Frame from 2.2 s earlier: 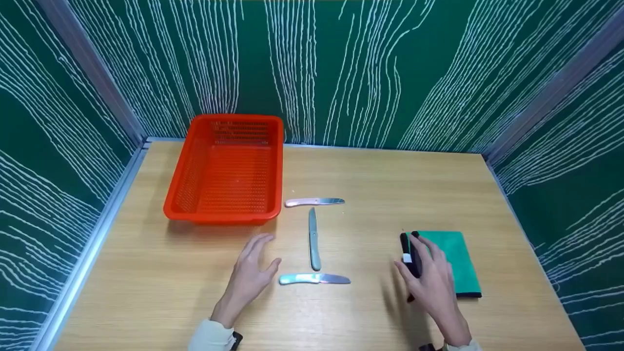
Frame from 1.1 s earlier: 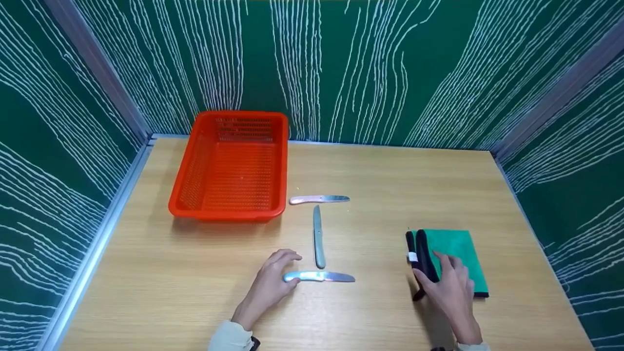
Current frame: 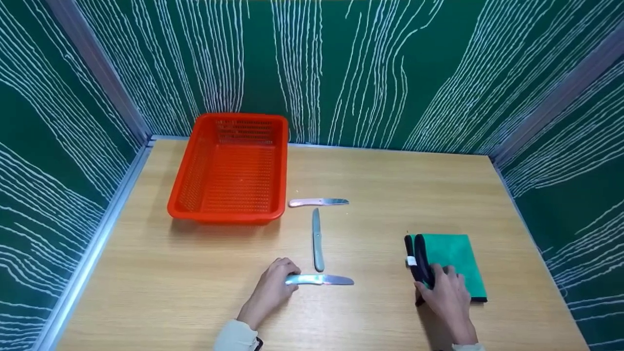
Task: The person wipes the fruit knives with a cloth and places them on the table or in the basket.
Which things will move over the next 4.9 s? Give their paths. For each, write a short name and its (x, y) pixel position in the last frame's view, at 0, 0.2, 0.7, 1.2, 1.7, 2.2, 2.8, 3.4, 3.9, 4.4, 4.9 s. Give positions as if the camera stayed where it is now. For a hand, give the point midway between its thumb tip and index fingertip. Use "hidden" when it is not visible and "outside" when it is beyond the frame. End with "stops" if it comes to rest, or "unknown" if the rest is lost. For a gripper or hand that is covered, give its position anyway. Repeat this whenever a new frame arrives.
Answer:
fruit knife with light blue handle: (319, 280) (319, 279) (318, 280) (316, 280) (317, 279) (316, 275) (320, 268) (325, 264) (326, 264) (330, 264) (333, 265)
green cloth with black trim: (447, 263) (446, 263) (446, 263) (445, 266) (445, 268) (442, 265) (442, 263) (430, 257) (425, 252) (415, 251) (395, 254)
right hand: (437, 271) (441, 271) (448, 274) (449, 275) (450, 277) (456, 274) (458, 264) (455, 252) (452, 245) (440, 243) (417, 248)

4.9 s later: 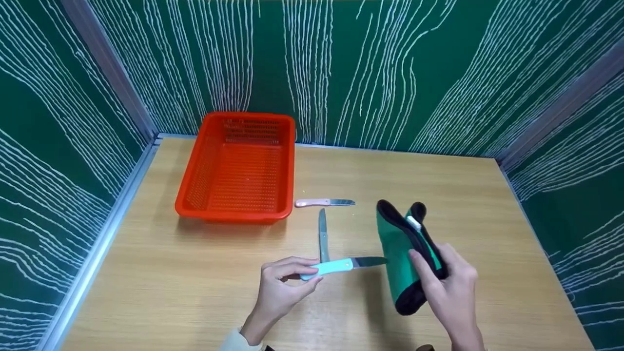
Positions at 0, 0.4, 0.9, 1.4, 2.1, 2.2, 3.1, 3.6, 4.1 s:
green cloth with black trim: (407, 255) (387, 256) (380, 257) (382, 258) (384, 260) (387, 267) (393, 266) (378, 253) (374, 253)
right hand: (427, 250) (397, 255) (378, 273) (381, 272) (402, 265) (407, 264) (415, 252) (376, 263) (369, 268)

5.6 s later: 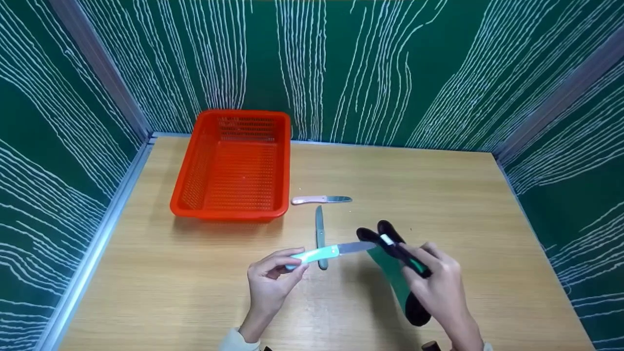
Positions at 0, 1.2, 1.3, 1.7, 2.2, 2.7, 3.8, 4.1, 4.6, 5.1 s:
green cloth with black trim: (395, 264) (378, 247) (376, 249) (375, 250) (377, 257) (390, 268) (385, 258) (376, 244) (376, 244) (378, 253)
right hand: (416, 253) (370, 263) (369, 265) (376, 268) (387, 264) (408, 255) (390, 248) (368, 259) (374, 260) (390, 256)

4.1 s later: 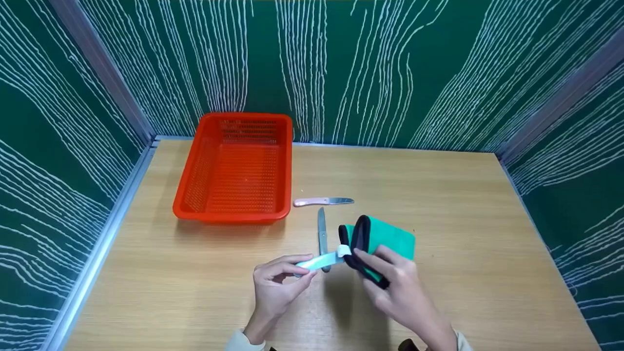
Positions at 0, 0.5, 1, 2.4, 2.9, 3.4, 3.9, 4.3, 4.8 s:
green cloth with black trim: (378, 246) (378, 246) (380, 255) (406, 266) (402, 262) (370, 250) (372, 250) (374, 250) (387, 269)
left hand: (325, 269) (326, 270) (322, 270) (311, 254) (313, 251) (315, 252) (315, 254) (313, 254) (309, 252)
right hand: (371, 261) (376, 262) (392, 258) (431, 252) (424, 244) (367, 263) (363, 266) (376, 264) (406, 255)

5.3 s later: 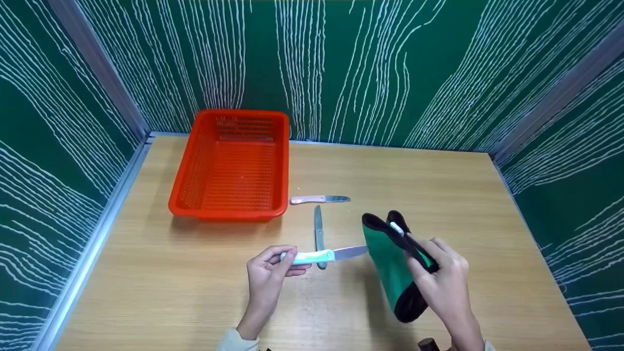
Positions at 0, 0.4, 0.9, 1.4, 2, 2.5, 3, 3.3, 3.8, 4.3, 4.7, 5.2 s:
green cloth with black trim: (396, 263) (379, 261) (365, 248) (367, 246) (374, 262) (396, 259) (379, 260) (367, 247) (369, 246) (371, 248) (380, 258) (384, 254)
right hand: (420, 244) (393, 247) (357, 263) (364, 261) (391, 255) (419, 244) (397, 246) (370, 254) (361, 262) (381, 255) (396, 249) (403, 242)

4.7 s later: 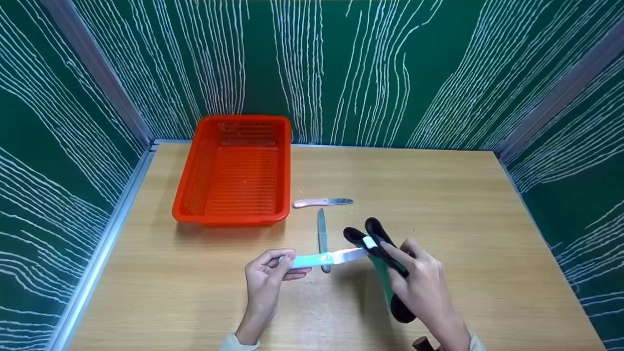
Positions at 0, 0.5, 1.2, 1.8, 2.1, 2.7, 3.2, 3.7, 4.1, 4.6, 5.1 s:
fruit knife with light blue handle: (325, 258) (325, 259) (325, 258) (325, 260) (326, 261) (327, 261) (328, 263) (329, 260) (325, 258) (319, 251) (304, 235)
green cloth with black trim: (382, 261) (386, 257) (376, 255) (370, 246) (374, 247) (375, 245) (366, 248) (368, 246) (368, 252) (386, 254) (387, 257)
left hand: (307, 252) (306, 252) (308, 252) (309, 252) (311, 254) (310, 253) (314, 254) (312, 254) (307, 252) (301, 251) (290, 244)
right hand: (399, 251) (405, 245) (393, 245) (361, 260) (362, 259) (388, 241) (360, 263) (370, 258) (381, 252) (399, 244) (403, 247)

